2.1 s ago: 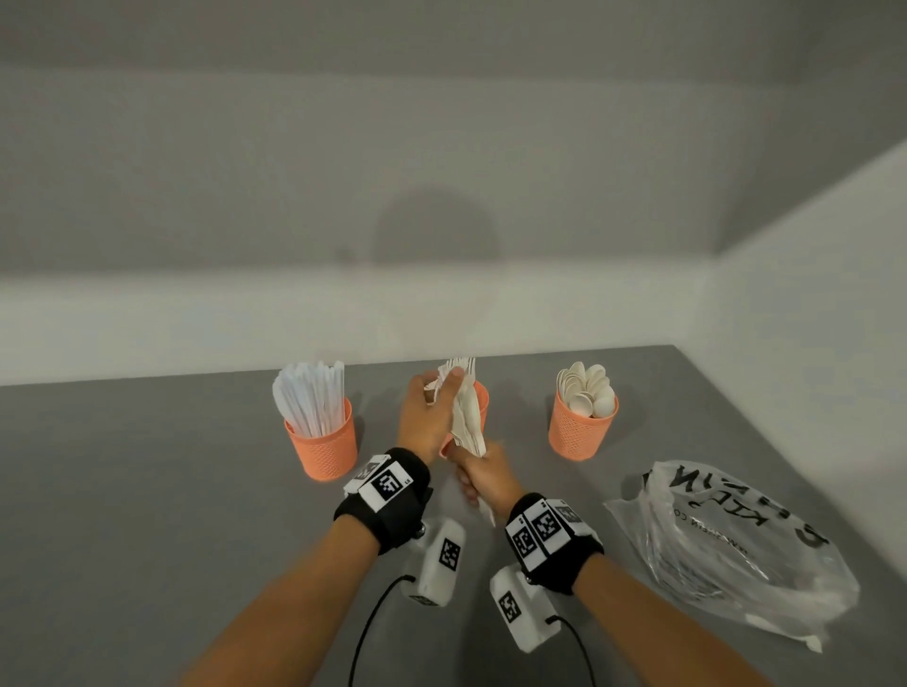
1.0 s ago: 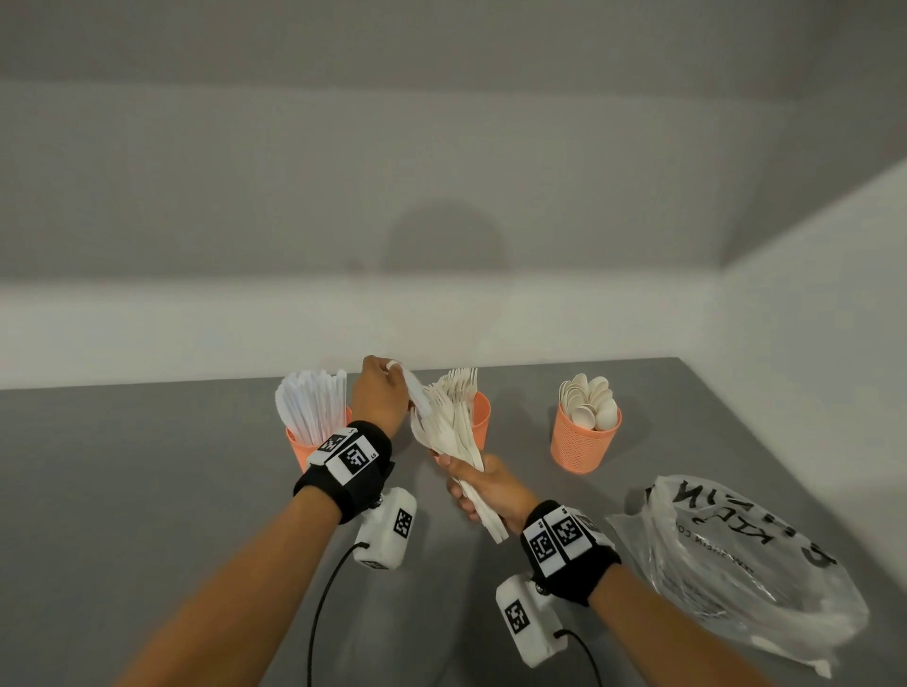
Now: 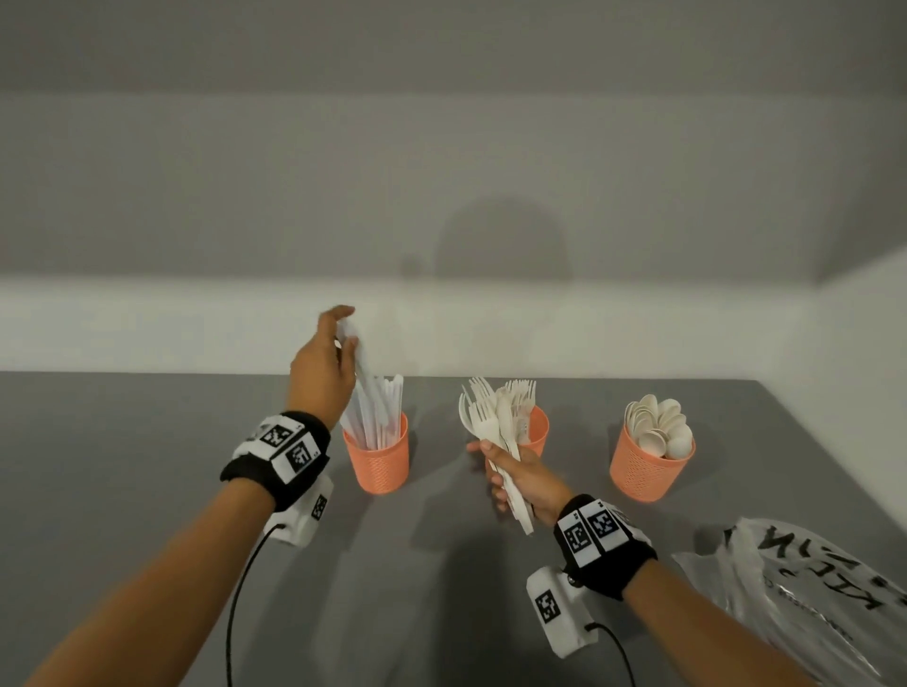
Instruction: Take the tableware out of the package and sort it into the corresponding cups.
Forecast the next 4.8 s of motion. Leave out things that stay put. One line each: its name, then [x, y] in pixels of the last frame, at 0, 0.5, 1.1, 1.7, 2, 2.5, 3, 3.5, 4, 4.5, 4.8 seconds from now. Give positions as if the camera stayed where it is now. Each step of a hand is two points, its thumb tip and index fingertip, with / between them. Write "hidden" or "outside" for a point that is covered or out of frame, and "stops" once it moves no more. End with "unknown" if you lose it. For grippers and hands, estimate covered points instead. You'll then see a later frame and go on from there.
bunch of white plastic cutlery: [497, 449] [503, 443] [509, 446] [552, 470] [556, 461] [568, 484] [535, 472] [479, 459] [447, 451] [456, 449] [466, 447]
white plastic knife: hidden hidden hidden hidden hidden hidden [505, 421] [438, 406] [397, 394] [357, 340] [351, 389]
left hand: [348, 335]/[346, 310] [382, 421]/[380, 402] [473, 397]/[458, 382] [529, 449]/[545, 470] [528, 425]/[538, 433] [547, 414]/[535, 431] [504, 390]/[505, 411] [411, 368]/[427, 378] [370, 357]/[376, 361] [301, 288]/[303, 286] [339, 343]/[337, 332]
right hand: [481, 439]/[466, 447] [489, 423]/[472, 438] [498, 422]/[480, 439] [548, 454]/[529, 457] [551, 446]/[528, 452] [543, 485]/[539, 484] [512, 467]/[518, 479] [460, 468]/[461, 468] [429, 460]/[431, 463] [440, 457]/[431, 454] [448, 444]/[442, 448]

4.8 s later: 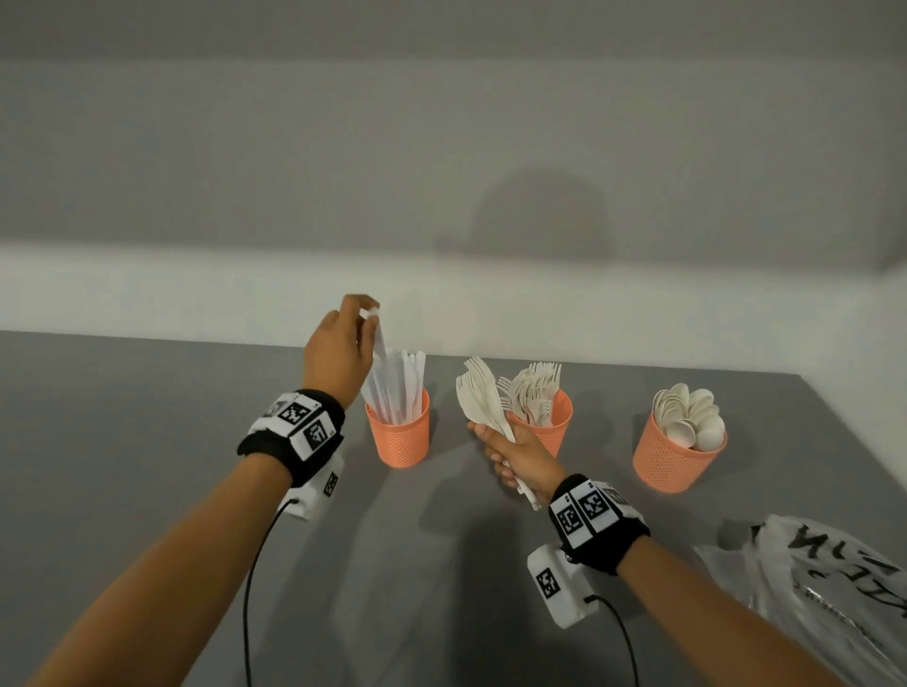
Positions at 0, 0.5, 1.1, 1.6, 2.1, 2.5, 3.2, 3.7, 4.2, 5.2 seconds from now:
bunch of white plastic cutlery: [493, 425] [515, 430] [534, 443] [581, 465] [593, 472] [609, 472] [621, 498] [640, 470] [694, 498] [744, 408]
small bunch of white plastic forks: hidden hidden hidden [537, 451] [544, 462] [533, 438] [555, 461] [586, 469] [608, 466] [562, 346]
left hand: [369, 314]/[368, 303] [390, 390]/[390, 384] [529, 405]/[533, 425] [528, 412]/[549, 423] [574, 431]/[578, 449] [540, 400]/[548, 422] [592, 427]/[590, 443] [641, 431]/[626, 458] [625, 411]/[640, 439] [574, 332]/[575, 342]
right hand: [475, 422]/[468, 426] [509, 421]/[488, 425] [522, 428]/[510, 438] [566, 447]/[547, 451] [574, 444]/[553, 459] [596, 453]/[572, 447] [592, 449]/[569, 482] [623, 459]/[606, 459] [658, 441]/[659, 441] [788, 366]/[771, 381]

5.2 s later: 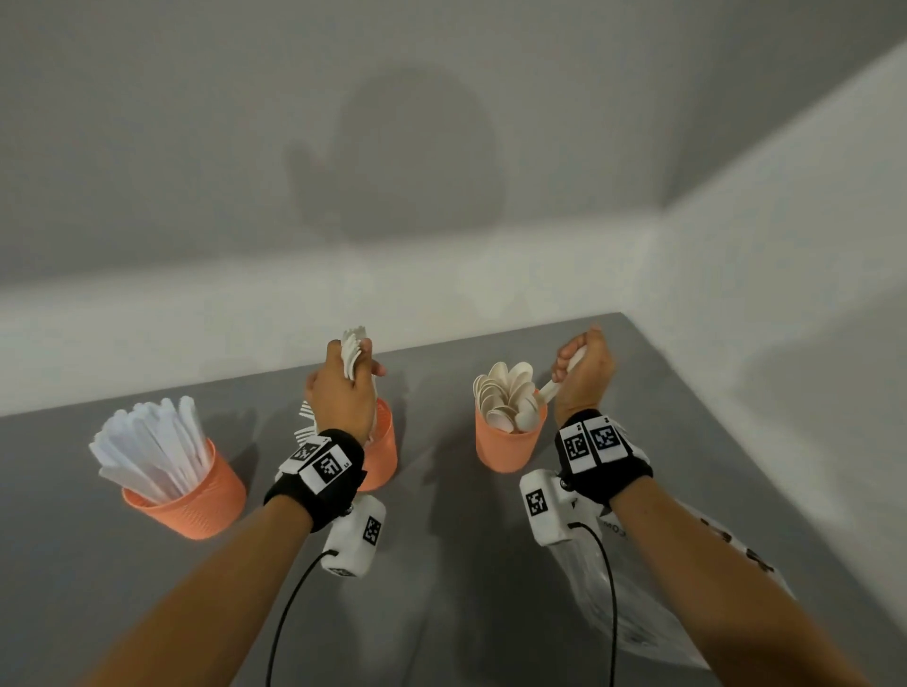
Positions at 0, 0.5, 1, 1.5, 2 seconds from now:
bunch of white plastic cutlery: [550, 388] [519, 395] hidden hidden hidden
small bunch of white plastic forks: [353, 361] [369, 384] hidden hidden hidden
left hand: [361, 342]/[370, 351] [375, 381]/[369, 346] [396, 391]/[378, 361] [404, 403]/[370, 369] [406, 403]/[369, 351]
right hand: [583, 334]/[568, 356] [542, 365]/[522, 350] [490, 375]/[528, 353] [481, 383]/[497, 356] [470, 388]/[487, 359]

